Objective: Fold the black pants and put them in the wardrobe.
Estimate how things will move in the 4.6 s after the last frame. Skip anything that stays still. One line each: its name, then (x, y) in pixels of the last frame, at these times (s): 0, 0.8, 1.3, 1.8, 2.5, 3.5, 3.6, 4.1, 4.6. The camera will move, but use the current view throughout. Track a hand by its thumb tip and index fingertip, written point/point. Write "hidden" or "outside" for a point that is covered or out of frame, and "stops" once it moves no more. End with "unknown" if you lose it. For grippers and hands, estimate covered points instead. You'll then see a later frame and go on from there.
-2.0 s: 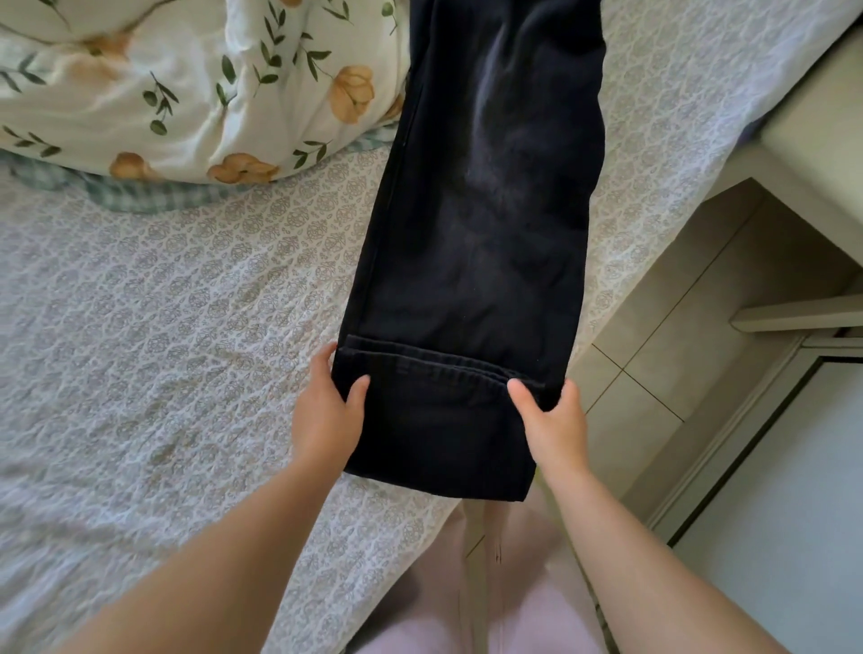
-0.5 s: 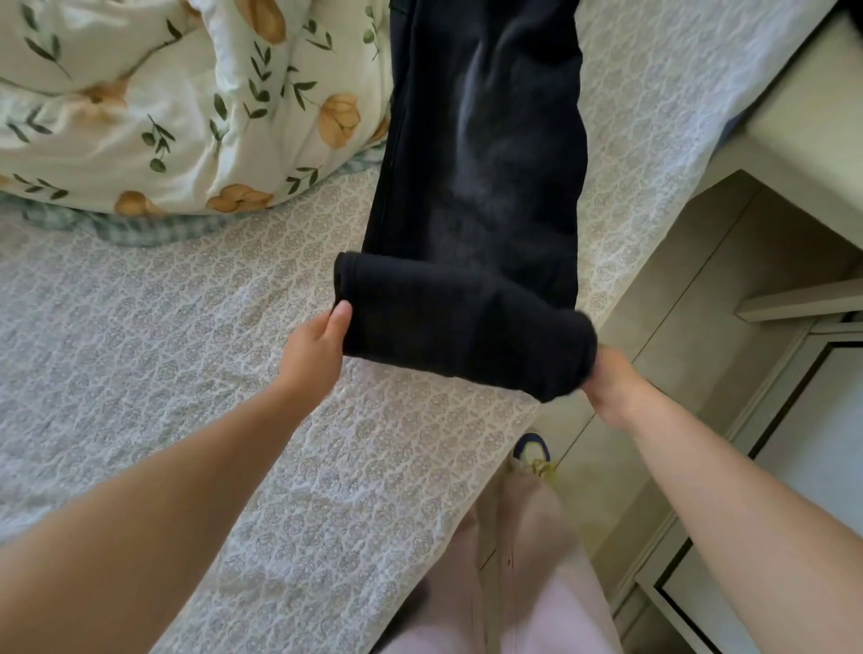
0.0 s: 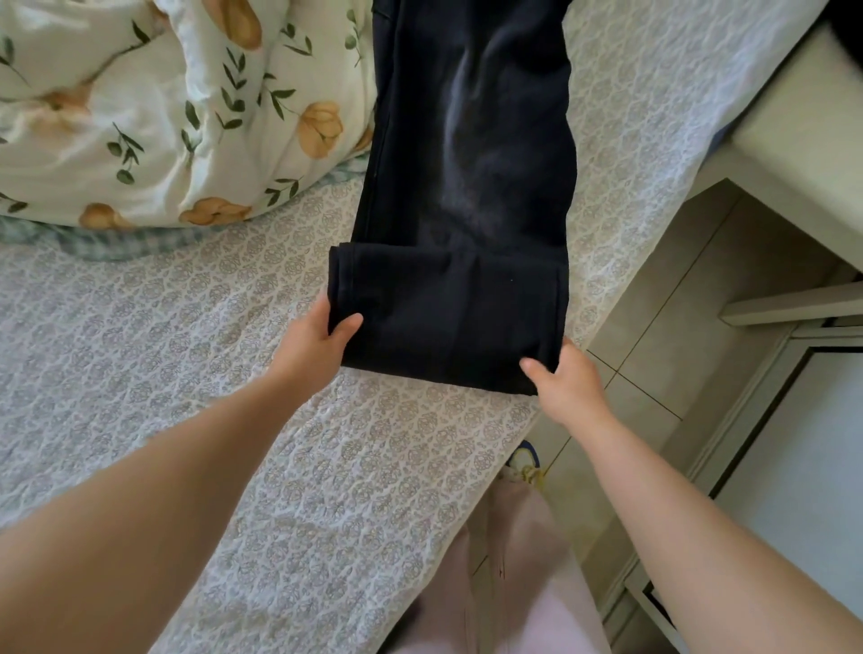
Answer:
black pants with white drawstring: (468, 169) (465, 193) (459, 255) (469, 252) (471, 205) (495, 174) (506, 167) (510, 130) (494, 144)
left hand: (356, 310)/(356, 285) (347, 339)/(339, 358) (337, 366)/(318, 349) (345, 288)/(347, 299) (385, 67)/(374, 86) outside (542, 18)/outside outside outside/(488, 6)
right hand: (523, 355)/(530, 337) (534, 369)/(543, 404) (541, 393)/(554, 404) (558, 284)/(563, 298) (561, 92)/(548, 115) (594, 9)/outside outside outside outside

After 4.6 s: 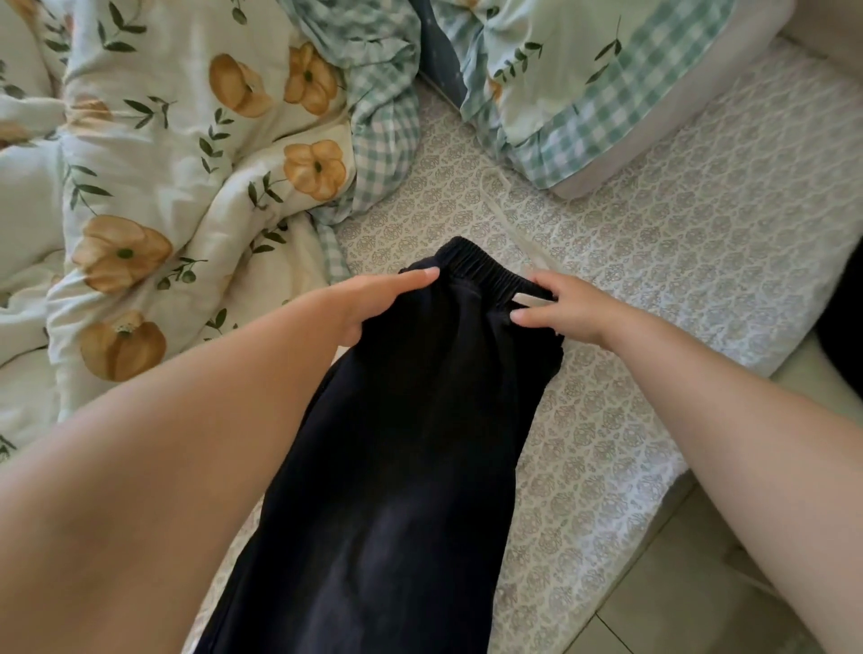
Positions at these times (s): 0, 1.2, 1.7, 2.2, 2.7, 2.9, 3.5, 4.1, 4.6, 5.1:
black pants with white drawstring: (405, 472) (415, 489) (400, 531) (379, 567) (366, 601) (363, 608) (374, 557) (403, 494) (399, 526) (404, 521)
left hand: (449, 279)/(427, 310) (376, 334)/(337, 304) (308, 466)/(275, 435) outside outside outside outside (246, 636)/(249, 606) outside/(282, 620) outside/(299, 617)
right hand: (507, 314)/(507, 292) (532, 376)/(552, 378) (522, 512)/(543, 499) outside outside outside outside outside outside outside

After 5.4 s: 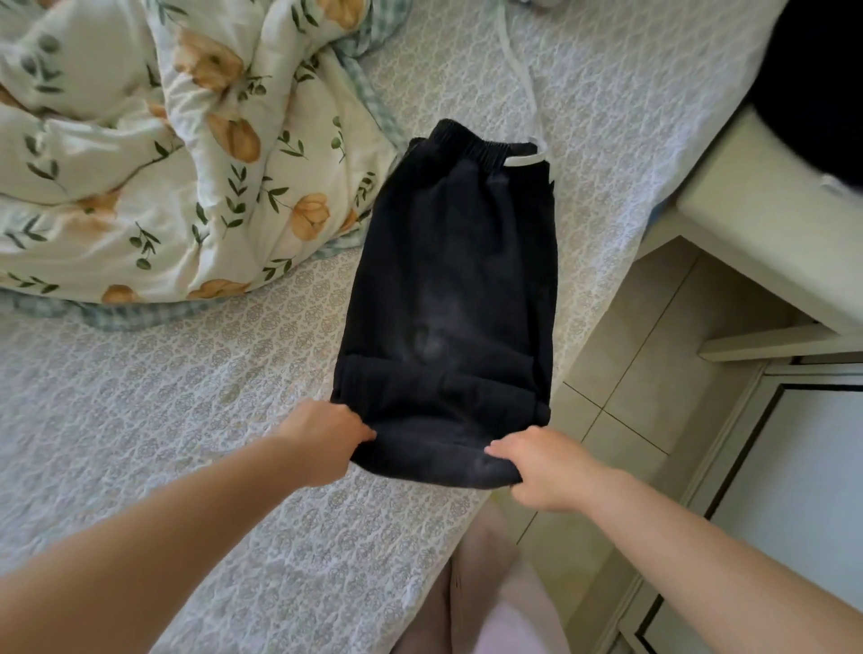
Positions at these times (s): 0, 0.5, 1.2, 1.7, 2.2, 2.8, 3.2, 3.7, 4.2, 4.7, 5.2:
black pants with white drawstring: (452, 310) (453, 320) (456, 328) (459, 322) (457, 314) (454, 325) (452, 318) (454, 330) (460, 287) (465, 301) (467, 303)
left hand: (340, 432)/(386, 418) (435, 397)/(428, 353) (399, 271)/(359, 252) (408, 285)/(375, 239) (371, 426)/(373, 368) (318, 491)/(353, 443) (346, 504)/(361, 444) (334, 439)/(356, 451) (390, 313)/(359, 291) (384, 313)/(346, 294) (472, 322)/(465, 276)
right hand: (509, 477)/(476, 442) (516, 309)/(528, 311) (530, 265)/(538, 283) (546, 261)/(560, 239) (474, 459)/(481, 390) (560, 482)/(506, 436) (534, 510)/(498, 444) (553, 469)/(521, 459) (515, 337)/(527, 320) (535, 341)/(541, 355) (517, 179)/(539, 213)

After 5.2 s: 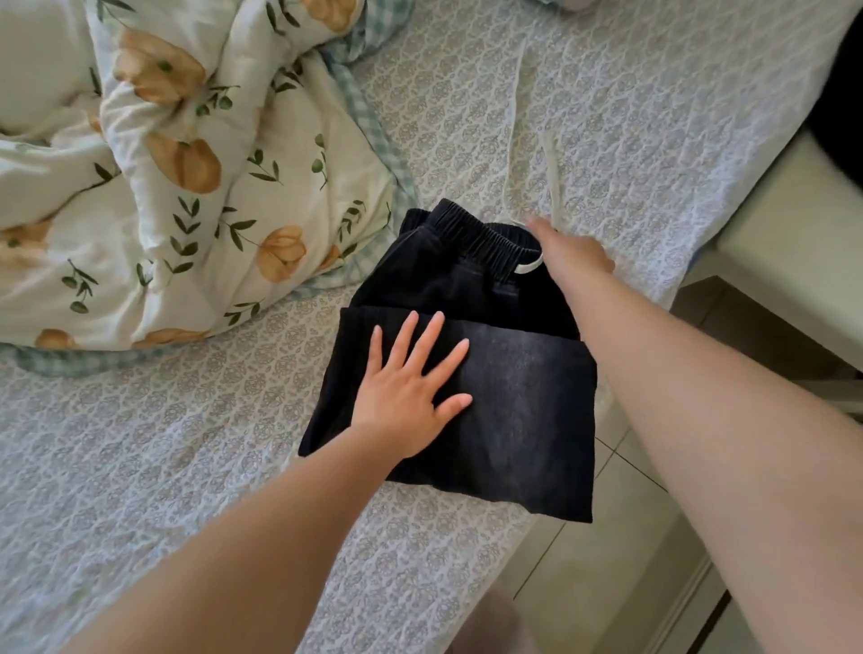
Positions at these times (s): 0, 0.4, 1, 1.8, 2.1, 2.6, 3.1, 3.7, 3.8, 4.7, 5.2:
black pants with white drawstring: (465, 361) (468, 362) (463, 371) (469, 358) (460, 360) (460, 372) (478, 392) (476, 367) (471, 364) (493, 391) outside
left hand: (470, 391)/(464, 331) (469, 388)/(464, 329) (456, 450)/(452, 365) (423, 349)/(431, 330) (410, 512)/(423, 415) (401, 446)/(422, 408) (425, 329)/(435, 289) (423, 371)/(365, 313) (383, 374)/(301, 355) (391, 398)/(384, 394) outside/(506, 499)
right hand: (529, 217)/(554, 254) (572, 178)/(566, 176) (456, 327)/(432, 282) (449, 445)/(404, 405) (469, 521)/(461, 415) (526, 482)/(498, 411) (555, 343)/(556, 310) (531, 364)/(594, 318) (550, 357)/(597, 348) (576, 420)/(548, 415) outside

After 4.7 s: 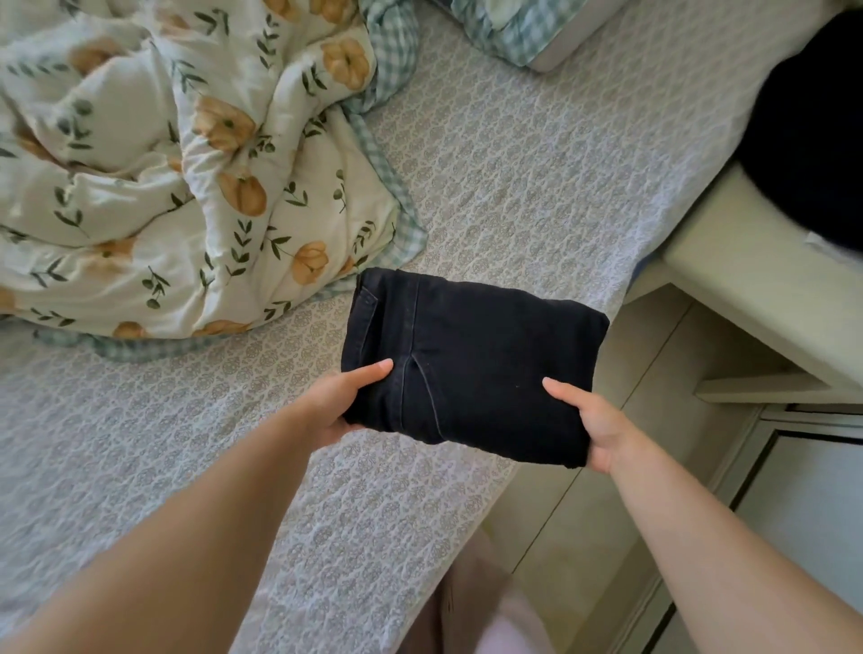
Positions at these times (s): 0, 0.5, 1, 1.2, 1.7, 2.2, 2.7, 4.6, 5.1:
black pants with white drawstring: (475, 367) (778, 615) hidden hidden hidden hidden hidden hidden hidden
left hand: (395, 368)/(389, 372) (493, 444)/(459, 386) unknown
right hand: (537, 388)/(520, 389) (835, 601)/(735, 523) unknown

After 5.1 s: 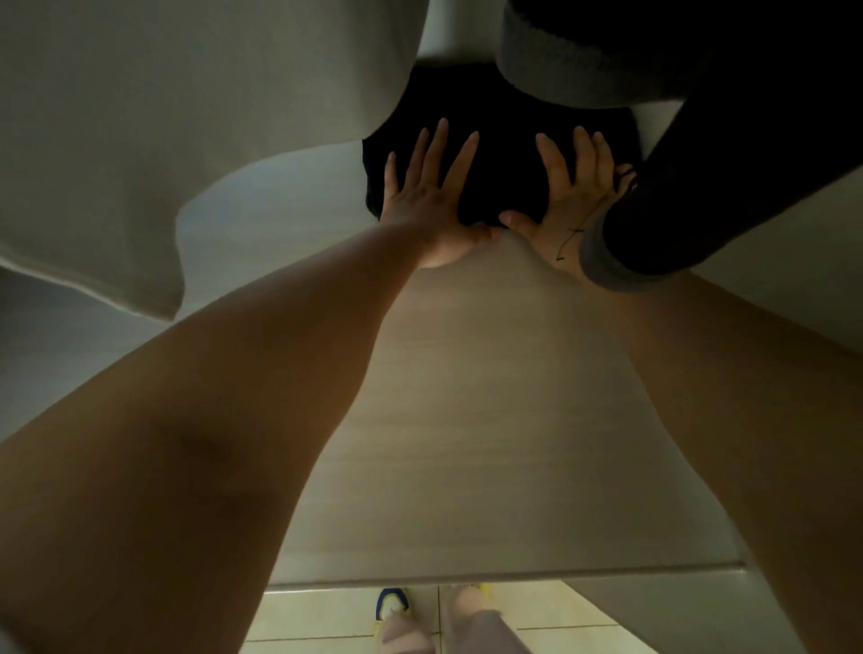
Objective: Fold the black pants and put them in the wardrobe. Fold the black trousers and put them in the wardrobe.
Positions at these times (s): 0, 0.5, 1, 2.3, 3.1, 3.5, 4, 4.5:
black pants with white drawstring: (499, 151) (505, 169) (505, 169) hidden hidden hidden hidden hidden
left hand: (491, 223)/(470, 131) (448, 269)/(432, 193) (195, 540)/(156, 463) unknown

